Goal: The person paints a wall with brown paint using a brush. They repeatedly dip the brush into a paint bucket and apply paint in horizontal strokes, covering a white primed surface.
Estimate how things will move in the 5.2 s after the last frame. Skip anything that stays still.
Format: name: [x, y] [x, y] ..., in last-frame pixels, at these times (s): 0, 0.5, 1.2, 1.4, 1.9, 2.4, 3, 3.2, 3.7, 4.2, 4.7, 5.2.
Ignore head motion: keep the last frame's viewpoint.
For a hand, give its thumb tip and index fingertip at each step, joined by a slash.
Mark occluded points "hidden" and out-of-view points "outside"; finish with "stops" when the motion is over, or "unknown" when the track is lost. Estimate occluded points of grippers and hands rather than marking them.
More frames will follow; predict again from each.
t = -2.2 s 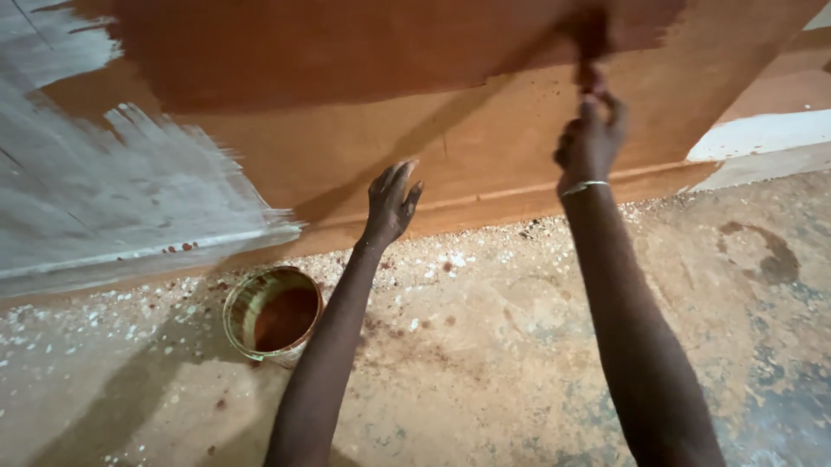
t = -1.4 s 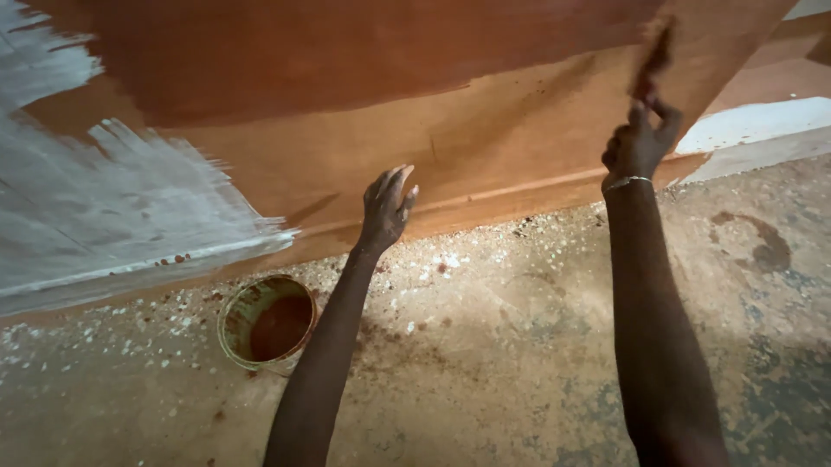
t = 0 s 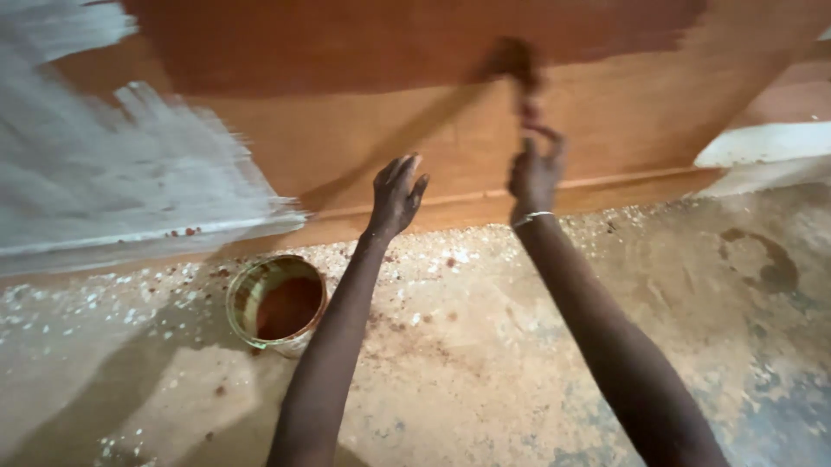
paintbrush with red handle: [525, 88] [324, 128] [334, 103] [227, 133] [470, 89] [350, 62] [239, 83] [392, 39] [308, 73] [549, 29] [453, 38] [570, 27]
left hand: [426, 175]/[418, 156] [406, 186]/[400, 162] [352, 192]/[342, 165] [320, 187]/[330, 170] [351, 188]/[336, 163] [325, 192]/[314, 168] [335, 189]/[324, 167] [334, 191]/[322, 167] [359, 192]/[350, 168] [376, 190]/[365, 167] [420, 188]/[413, 166] [406, 182]/[398, 159]
right hand: [527, 131]/[533, 128] [354, 166]/[358, 153] [338, 158]/[347, 143] [276, 177]/[274, 155] [434, 120]/[454, 119] [368, 118]/[378, 106] [294, 135]/[296, 113] [395, 92]/[411, 86] [340, 128]/[349, 114] [582, 70]/[575, 61] [454, 93]/[460, 75] [586, 63]/[585, 57]

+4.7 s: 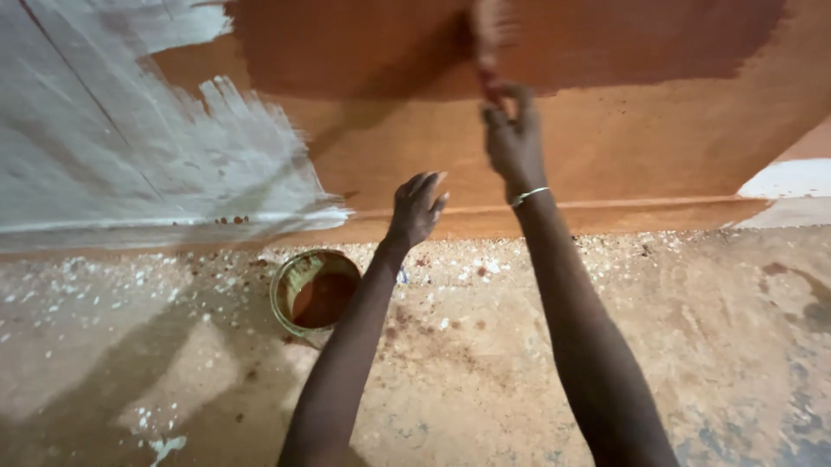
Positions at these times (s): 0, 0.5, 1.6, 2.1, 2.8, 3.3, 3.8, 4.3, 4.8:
paintbrush with red handle: [488, 54] [598, 48] [638, 95] [556, 85] [489, 86] [575, 97] [434, 120] [295, 152] [366, 257]
left hand: [445, 194]/[440, 173] [433, 187]/[426, 165] [447, 190]/[445, 171] [453, 190]/[449, 170] [450, 187]/[447, 168] [438, 190]/[430, 166] [416, 196]/[409, 174] [376, 208]/[372, 189] [314, 275]/[308, 272]
right hand: [486, 104]/[492, 88] [612, 82]/[611, 76] [627, 121]/[634, 119] [578, 124]/[575, 110] [538, 120]/[527, 110] [562, 127]/[567, 135] [446, 170]/[443, 170] [344, 195]/[335, 171] [397, 242]/[393, 237]

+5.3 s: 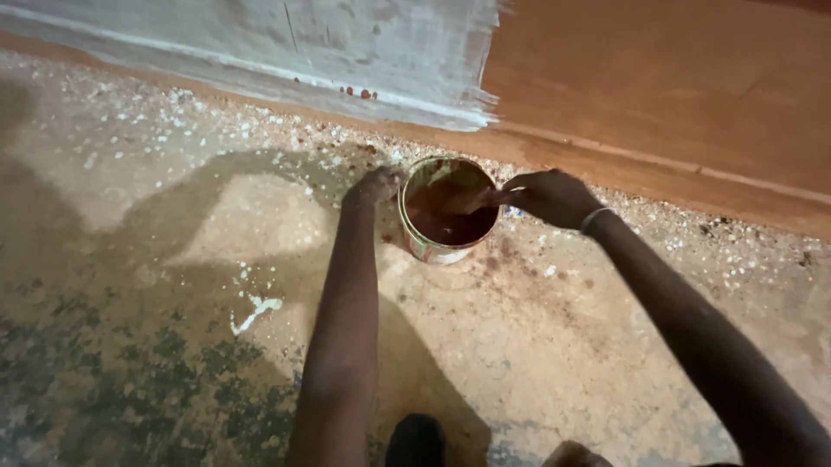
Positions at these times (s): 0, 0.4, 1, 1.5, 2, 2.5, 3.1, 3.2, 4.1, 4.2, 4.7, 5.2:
paintbrush with red handle: [483, 198] [540, 209] [517, 212] [590, 107] [788, 86] [569, 30] [475, 44] [582, 27] [591, 40] [486, 21] [599, 40] [652, 77]
left hand: [402, 176]/[393, 179] [406, 158]/[395, 167] [408, 149]/[395, 148] [446, 119]/[439, 109] [470, 114]/[463, 99] [486, 115]/[482, 98] [484, 119]/[480, 87] [480, 113]/[478, 77] [480, 130]/[478, 96] [478, 135]/[478, 98] [479, 129]/[475, 95] [486, 124]/[482, 92]
right hand: [505, 201]/[499, 199] [595, 218]/[587, 204] [582, 204]/[570, 232] [599, 183]/[596, 191] [734, 118]/[735, 110] [590, 100]/[580, 95] [520, 94]/[509, 86] [584, 90]/[576, 87] [558, 83]/[543, 97] [487, 90]/[491, 71] [553, 93]/[567, 89] [587, 104]/[605, 100]

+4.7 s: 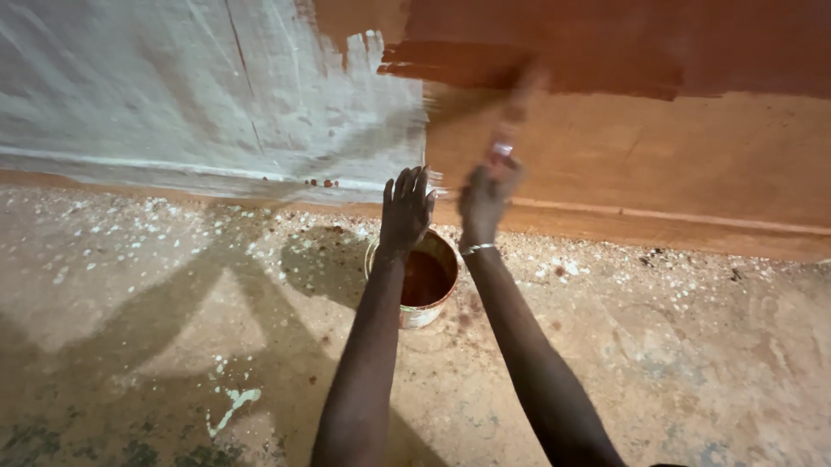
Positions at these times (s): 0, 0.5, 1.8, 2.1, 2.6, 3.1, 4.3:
paintbrush with red handle: [513, 117] [561, 140] [610, 116] [463, 126] [707, 139] [712, 132] [666, 128]
left hand: [433, 196]/[425, 168] [438, 191]/[430, 165] [444, 191]/[436, 165] [459, 196]/[455, 170] [464, 197]/[462, 171] [475, 201]/[476, 175] [496, 192]/[494, 165]
right hand: [485, 161]/[498, 157] [514, 168]/[529, 162] [577, 157]/[589, 150] [479, 173]/[482, 159] [678, 170]/[688, 169] [701, 167]/[703, 175] [650, 174]/[658, 169]

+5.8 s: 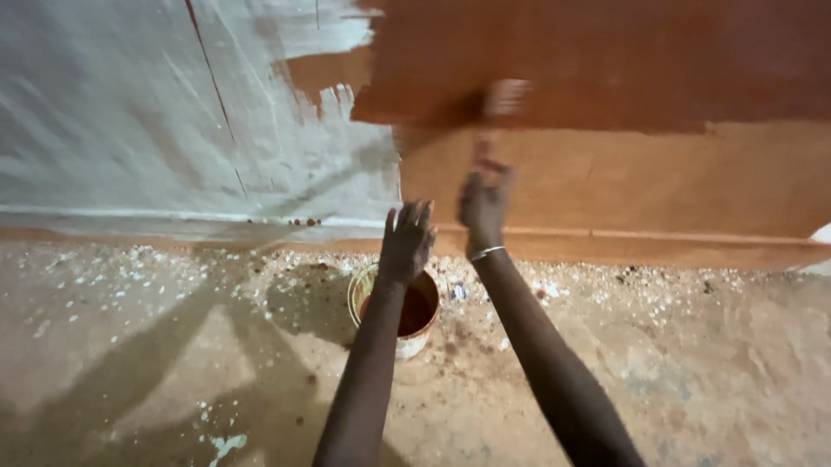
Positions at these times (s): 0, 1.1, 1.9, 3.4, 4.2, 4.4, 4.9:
paintbrush with red handle: [491, 130] [531, 128] [507, 118] [526, 122] [490, 123] [685, 129] [565, 122]
left hand: [433, 227]/[427, 200] [438, 234]/[431, 208] [447, 232]/[442, 207] [481, 230]/[477, 202] [486, 219]/[483, 191] [492, 214]/[485, 186] [499, 215]/[493, 188]
right hand: [476, 167]/[486, 162] [487, 168]/[515, 156] [476, 159]/[494, 150] [551, 169]/[550, 160] [533, 166]/[529, 157] [659, 152]/[667, 154] [599, 160]/[591, 154]

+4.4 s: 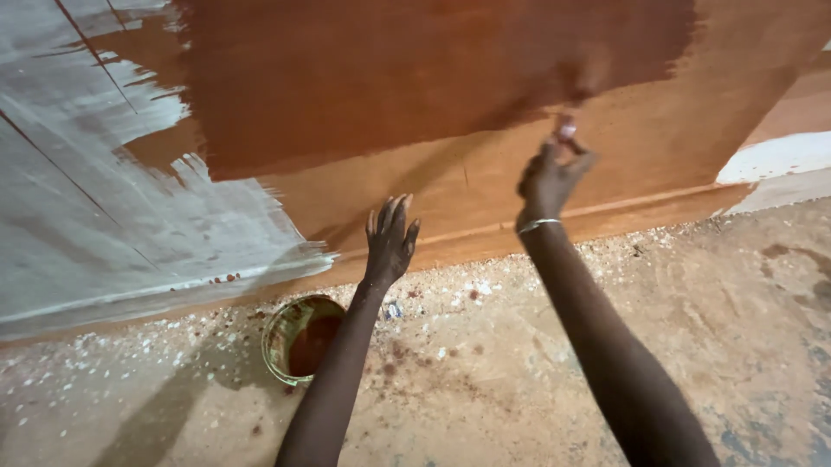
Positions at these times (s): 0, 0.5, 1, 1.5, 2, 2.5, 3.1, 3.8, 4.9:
paintbrush with red handle: [571, 109] [455, 125] [479, 133] [611, 125] [588, 89] [418, 148] [331, 150] [309, 177] [444, 164]
left hand: [417, 224]/[406, 197] [425, 224]/[414, 197] [437, 223]/[429, 195] [435, 224]/[427, 198] [439, 224]/[431, 198] [440, 228]/[429, 199] [422, 233]/[400, 201] [378, 256]/[353, 221] [371, 235]/[351, 208]
right hand: [551, 137]/[564, 136] [495, 156]/[489, 150] [510, 171]/[511, 163] [578, 147]/[592, 148] [583, 133]/[593, 130] [463, 182]/[459, 166] [370, 206]/[367, 172] [353, 211]/[340, 213] [413, 199]/[438, 183]

